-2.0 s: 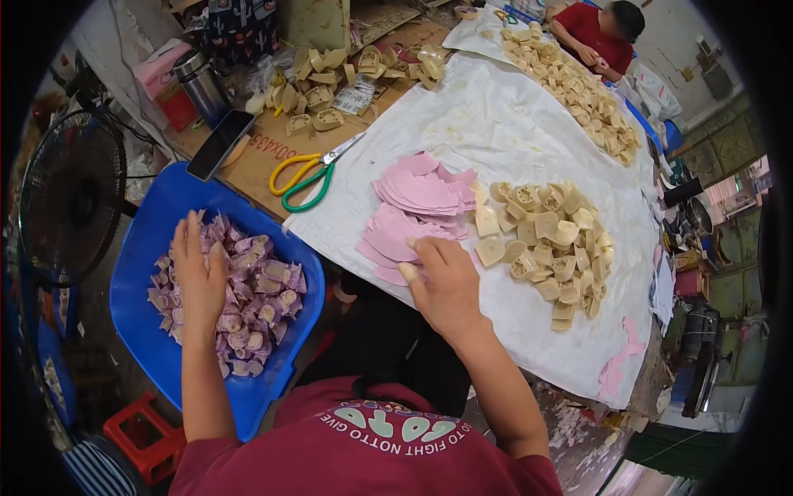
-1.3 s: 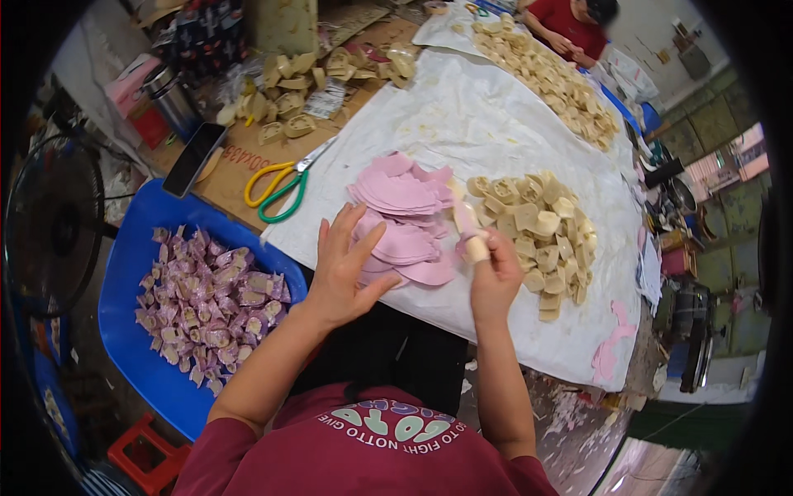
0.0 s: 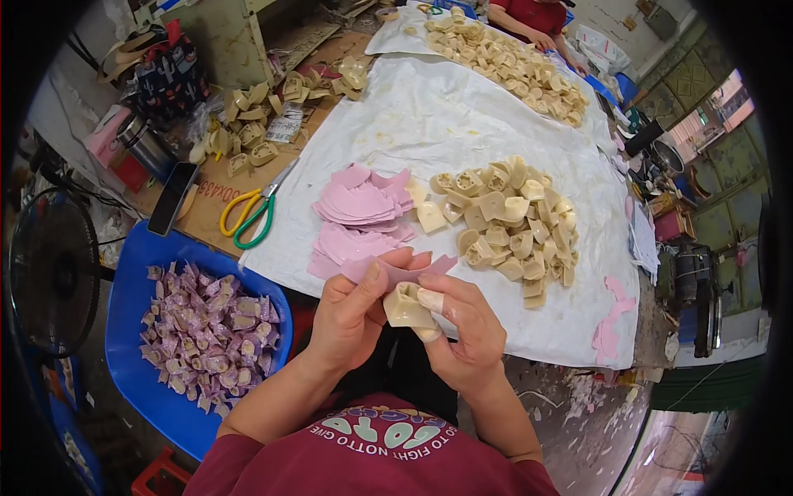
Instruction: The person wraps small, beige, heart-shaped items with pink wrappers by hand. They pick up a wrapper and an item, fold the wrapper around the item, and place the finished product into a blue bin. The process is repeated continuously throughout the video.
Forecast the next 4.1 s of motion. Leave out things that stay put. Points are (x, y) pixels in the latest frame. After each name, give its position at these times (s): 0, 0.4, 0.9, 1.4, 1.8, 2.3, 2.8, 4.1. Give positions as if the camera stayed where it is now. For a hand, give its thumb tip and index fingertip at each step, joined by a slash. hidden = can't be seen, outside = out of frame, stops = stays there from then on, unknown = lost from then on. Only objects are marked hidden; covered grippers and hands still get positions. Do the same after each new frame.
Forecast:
pink glitter wrapper: (392, 269) (378, 276) (404, 272) (412, 283) (428, 283) (404, 278) (412, 265) (414, 285)
small beige plastic piece: (408, 306) (410, 310) (416, 293) (417, 296) (413, 309) (414, 291) (422, 289) (423, 293)
left hand: (379, 265)/(409, 251) (377, 273)/(410, 254) (391, 277)/(406, 269) (402, 294)/(413, 291) (410, 301)/(424, 257) (396, 283)/(413, 271) (406, 284)/(410, 274) (412, 309)/(419, 303)
right hand: (422, 313)/(425, 291) (426, 316)/(428, 296) (435, 312)/(439, 293) (428, 311)/(429, 296) (428, 319)/(428, 301) (422, 297)/(423, 280) (417, 301)/(423, 284) (431, 315)/(437, 286)

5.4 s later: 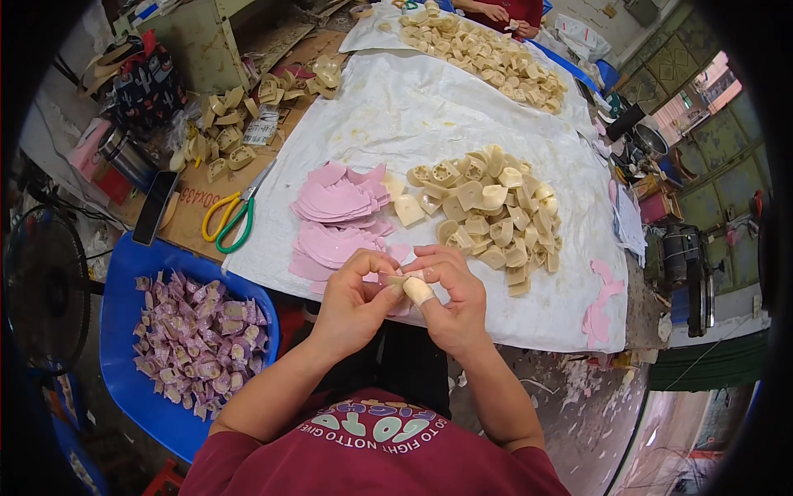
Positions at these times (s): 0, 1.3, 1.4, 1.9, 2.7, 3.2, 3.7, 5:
pink glitter wrapper: (396, 275) (386, 285) (379, 281) (384, 272) (387, 306) (394, 310) (398, 272) (409, 272)
small beige plastic piece: (396, 285) (389, 291) (383, 288) (397, 287) (400, 303) (400, 299) (399, 283) (410, 279)
left hand: (398, 286)/(393, 277) (383, 257)/(379, 221) (383, 259)/(381, 222) (385, 282)/(378, 228) (378, 318)/(400, 268) (387, 314)/(390, 280) (409, 297)/(387, 271) (406, 289)/(411, 254)
right hand: (417, 290)/(413, 278) (387, 293)/(377, 256) (383, 296)/(381, 254) (394, 310)/(389, 256) (417, 293)/(409, 287) (416, 286)/(409, 280) (425, 269)/(411, 256) (427, 273)/(401, 291)

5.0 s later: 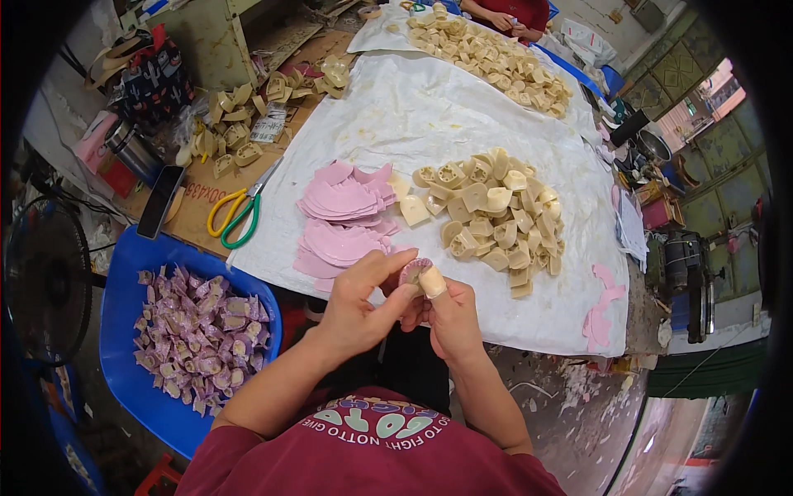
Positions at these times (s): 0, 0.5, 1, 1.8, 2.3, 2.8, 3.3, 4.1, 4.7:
pink glitter wrapper: (414, 270) (410, 278) (408, 283) (402, 275) (389, 288) hidden hidden hidden hidden
small beige plastic piece: (414, 278) (413, 284) (410, 288) (404, 280) (391, 292) hidden hidden hidden hidden
pink glitter wrapper: hidden hidden hidden hidden hidden hidden (388, 167) (386, 199) (332, 233)
pink curved wrapper: hidden hidden hidden hidden hidden hidden (387, 113) (430, 167) (369, 224)
left hand: (410, 287)/(416, 253) (411, 291)/(418, 261) (405, 301)/(400, 288) (400, 292)/(401, 271) (388, 303)/(391, 279) (248, 282)/(225, 247) (359, 237)/(348, 210) (405, 215)/(398, 191) (321, 206)/(341, 210)
right hand: (431, 272)/(405, 290) (435, 269)/(420, 306) (431, 281)/(423, 275) (424, 280)/(420, 276) (405, 306)/(402, 298) (353, 181)/(347, 170) (391, 135)/(386, 130) (444, 188)/(434, 179) (376, 234)/(364, 226)

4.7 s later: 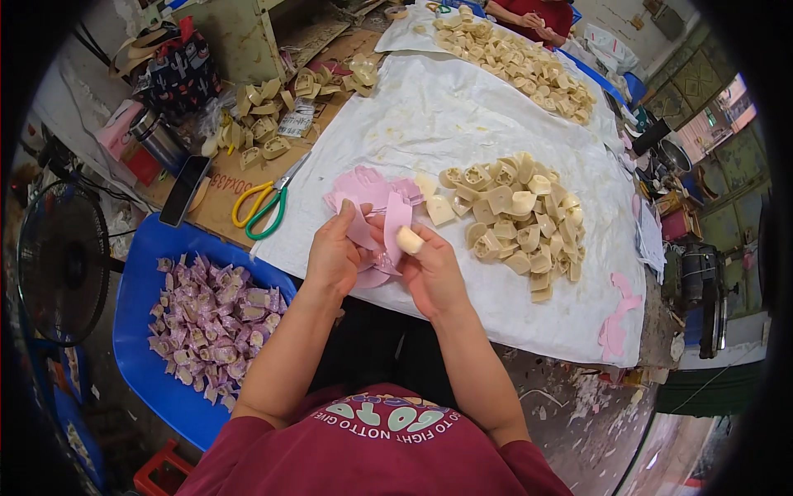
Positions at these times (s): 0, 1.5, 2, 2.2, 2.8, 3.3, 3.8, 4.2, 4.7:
pink glitter wrapper: (358, 228) (369, 251) (334, 210) (379, 201) (491, 198) (459, 184) (373, 192) (414, 212) (415, 230)
pink curved wrapper: (396, 221) (355, 219) stops
small beige plastic piece: hidden hidden hidden hidden hidden hidden hidden (394, 250) (407, 291)
left hand: (349, 201)/(368, 207) (352, 238)/(368, 234) (306, 207)/(330, 195) (344, 195)/(367, 184) (481, 194)/(485, 180) (449, 177)/(463, 163) (358, 185)/(374, 173) (382, 204)/(410, 195) (391, 218)/(418, 213)
right hand: (403, 231)/(391, 223) (431, 219)/(437, 189) (444, 201)/(446, 161) (466, 227)/(460, 199) (488, 267)/(490, 240) (457, 274)/(473, 243) (435, 226)/(429, 211) (412, 286)/(407, 257) (421, 305)/(421, 271)

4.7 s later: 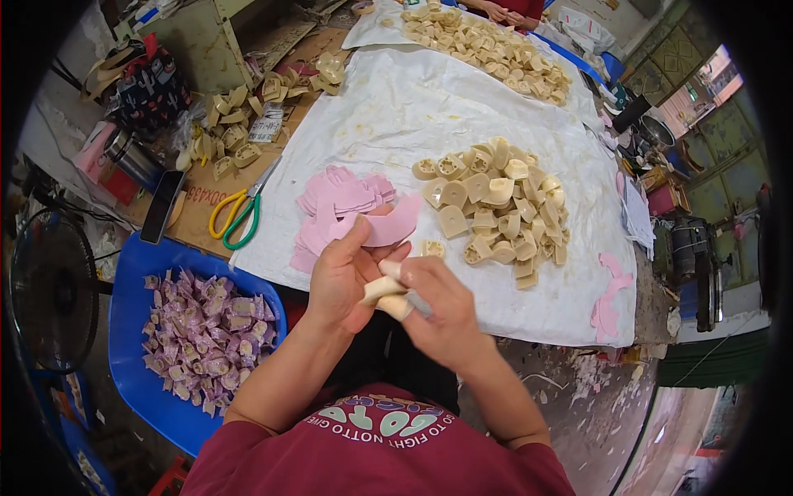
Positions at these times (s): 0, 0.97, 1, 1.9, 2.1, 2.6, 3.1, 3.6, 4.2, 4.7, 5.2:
pink glitter wrapper: (387, 227) (395, 256) (395, 256) (411, 271) (408, 280) (409, 265) (414, 263) (400, 258) (435, 283) (412, 267) (405, 260)
small beige plastic piece: (383, 290) (416, 291) (416, 291) (420, 280) (423, 283) (415, 286) (427, 273) (404, 279) (418, 289) (421, 275) (416, 268)
left hand: (361, 217)/(389, 210) (378, 254)/(408, 240) (379, 255)/(408, 240) (409, 288)/(416, 275) (400, 282)/(411, 268) (416, 270)/(424, 245) (405, 271)/(409, 262) (389, 297)/(390, 283) (398, 305)/(406, 296) (409, 290)/(412, 281) (404, 277)/(407, 270)
right hand: (399, 303)/(394, 269) (425, 301)/(441, 280) (425, 300)/(441, 280) (431, 292)/(434, 278) (438, 297)/(442, 283) (418, 294)/(428, 278) (418, 282)/(426, 274) (408, 320)/(422, 265) (454, 298)/(438, 278) (426, 293)/(438, 271) (432, 289)/(435, 256)

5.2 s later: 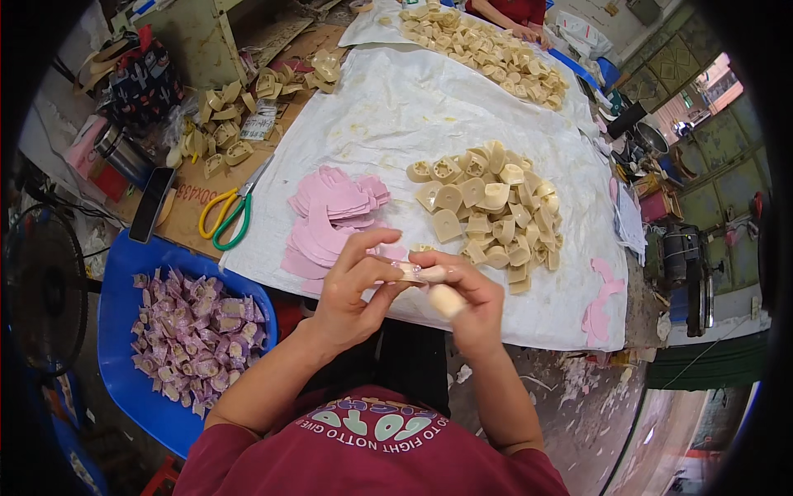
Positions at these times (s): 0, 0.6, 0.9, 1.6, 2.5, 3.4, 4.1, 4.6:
pink glitter wrapper: (399, 265) (423, 312) (420, 309) (403, 288) (389, 271) (389, 278) (408, 277) (400, 308)
small beige plastic piece: (410, 273) (414, 299) (411, 294) (403, 285) (391, 286) (398, 288) (405, 290) (405, 300)
left hand: (397, 282)/(401, 275) (402, 308)/(408, 302) (396, 299)/(402, 295) (400, 286)/(395, 276) (372, 258)/(373, 220) (383, 275)/(391, 229) (404, 307)/(415, 225) (389, 312)/(409, 272)
right hand: (427, 295)/(430, 262) (424, 297)/(415, 285) (448, 304)/(422, 288) (422, 288)/(418, 278) (401, 293)/(398, 254) (392, 306)/(398, 260) (437, 272)/(420, 257) (422, 290)/(413, 279)

